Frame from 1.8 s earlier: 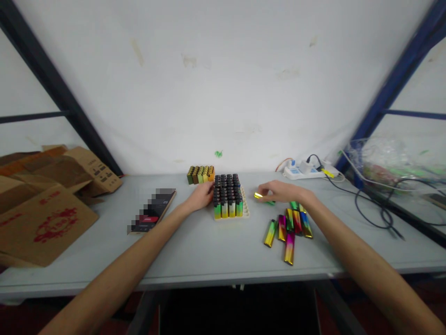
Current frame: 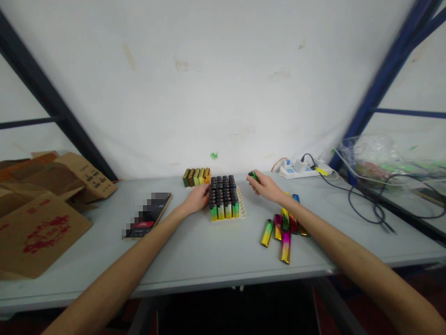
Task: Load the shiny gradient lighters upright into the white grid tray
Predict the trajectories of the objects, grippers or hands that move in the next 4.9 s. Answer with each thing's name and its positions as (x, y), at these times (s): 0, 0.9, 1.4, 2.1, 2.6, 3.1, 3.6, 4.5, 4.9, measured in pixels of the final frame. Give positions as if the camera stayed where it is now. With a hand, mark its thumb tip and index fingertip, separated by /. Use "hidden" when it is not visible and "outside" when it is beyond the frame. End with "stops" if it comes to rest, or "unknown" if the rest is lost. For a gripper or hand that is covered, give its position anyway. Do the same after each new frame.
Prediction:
green-gold gradient lighter: (254, 179) (243, 180) (239, 183) stops
green-gold gradient lighter: (267, 233) (267, 233) (267, 233) (267, 233) (267, 233) (267, 233) (267, 233) (250, 230) (251, 193)
left hand: (211, 193)/(216, 192) (212, 193)/(216, 191) (212, 193)/(216, 192) (211, 193)/(215, 193) (208, 184)/(212, 181) (238, 211)/(235, 180) (228, 209)/(232, 183) (199, 172)/(215, 173) (200, 174)/(209, 176)
right hand: (247, 178)/(252, 183) (238, 183)/(236, 184) (236, 186)/(236, 186) (242, 187)/(238, 185) (259, 197)/(264, 194) (257, 195)/(262, 195) (268, 219)/(263, 209) (261, 231)/(257, 224) (250, 191)/(248, 189)

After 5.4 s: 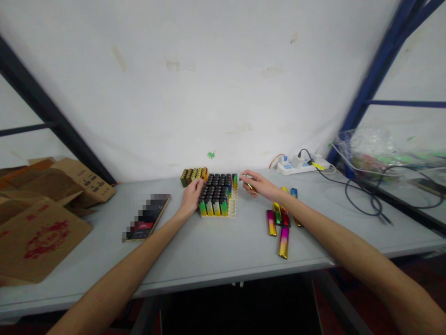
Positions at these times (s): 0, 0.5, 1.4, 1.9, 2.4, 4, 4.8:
green-gold gradient lighter: (249, 185) (248, 181) (244, 197) (245, 196) (245, 187) (245, 179) (237, 183)
left hand: (204, 180)/(206, 186) (205, 183)/(204, 189) (204, 183)/(204, 190) (205, 183)/(205, 190) (204, 183)/(205, 189) (208, 189)/(206, 194) (209, 190)/(208, 193)
right hand: (241, 178)/(242, 181) (239, 180)/(241, 184) (237, 207)/(236, 203) (236, 206)/(244, 211) (238, 193)/(246, 197) (240, 179)/(241, 181) (235, 183)/(237, 183)

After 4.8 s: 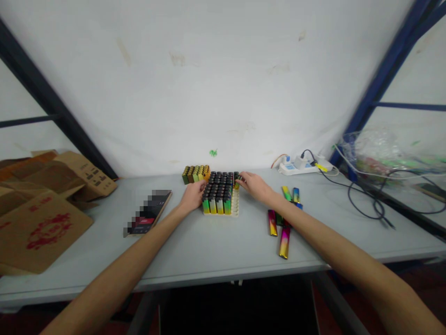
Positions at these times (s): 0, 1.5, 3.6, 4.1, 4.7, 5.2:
green-gold gradient lighter: (286, 193) (277, 190) (242, 187) (240, 184) (236, 183) (236, 183)
right hand: (236, 182)/(239, 182) (272, 190)/(275, 190) (238, 183)/(244, 189) (239, 183)/(244, 188) (235, 185)/(240, 186) (251, 179)/(259, 184)

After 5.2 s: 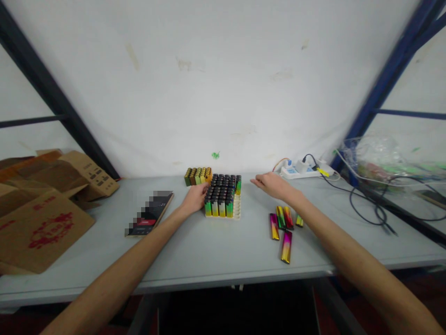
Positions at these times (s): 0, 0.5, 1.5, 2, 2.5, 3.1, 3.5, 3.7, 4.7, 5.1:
blue-gold gradient lighter: (298, 198) (298, 198) (248, 182) (255, 183) (251, 183) (243, 187) (240, 189) stops
magenta-gold gradient lighter: (286, 247) (286, 247) (286, 247) (286, 247) (286, 247) (286, 247) (286, 247) (286, 247) (286, 247) (282, 237)
right hand: (253, 182)/(260, 187) (296, 189)/(310, 194) (242, 181)/(242, 180) (244, 180)/(255, 190) (242, 181)/(250, 189) (240, 186)/(247, 193) (238, 193)/(242, 193) (236, 192)/(243, 191) (280, 205)/(272, 188) (282, 242)/(274, 211)

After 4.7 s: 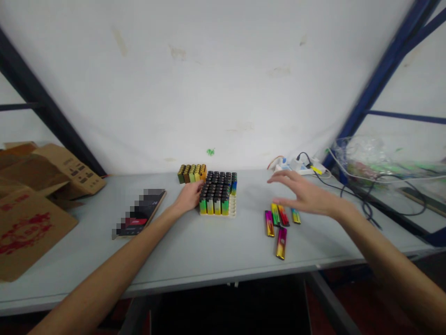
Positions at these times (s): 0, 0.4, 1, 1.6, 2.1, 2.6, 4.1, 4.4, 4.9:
magenta-gold gradient lighter: (269, 223) (266, 220) (246, 197) (248, 193) (251, 185) (253, 186) (259, 183) stops
magenta-gold gradient lighter: (281, 243) (277, 234) (275, 225) (272, 215) stops
green-gold gradient lighter: (275, 214) (275, 216) (257, 196) (255, 187) stops
red-gold gradient lighter: (284, 216) (281, 214) (263, 196) hidden hidden hidden hidden hidden hidden
right hand: (276, 203)/(269, 186) (277, 239)/(270, 208) (256, 203)/(252, 192) (246, 196)/(248, 193) (246, 189)/(242, 183) (244, 189)/(246, 187) (249, 182)/(260, 191) (251, 185)/(260, 193) (250, 188)/(259, 195)

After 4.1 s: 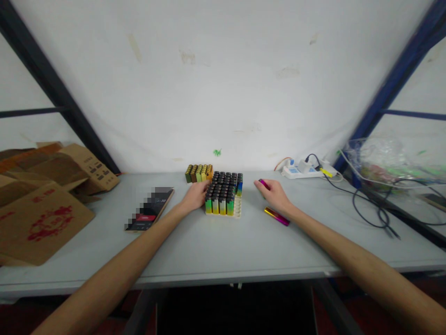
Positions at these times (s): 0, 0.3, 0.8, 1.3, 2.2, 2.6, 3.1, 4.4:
magenta-gold gradient lighter: (264, 184) (264, 187) (263, 187) (259, 186) (241, 190) stops
magenta-gold gradient lighter: (277, 217) (277, 217) (277, 217) (277, 217) (277, 217) (277, 217) (267, 205) (267, 187)
right hand: (255, 182)/(265, 192) (256, 186)/(265, 194) (256, 189)/(264, 196) (252, 185)/(252, 189) (238, 193)/(243, 194) (247, 194)/(256, 198) (261, 205)/(267, 205) (255, 184)/(269, 194)

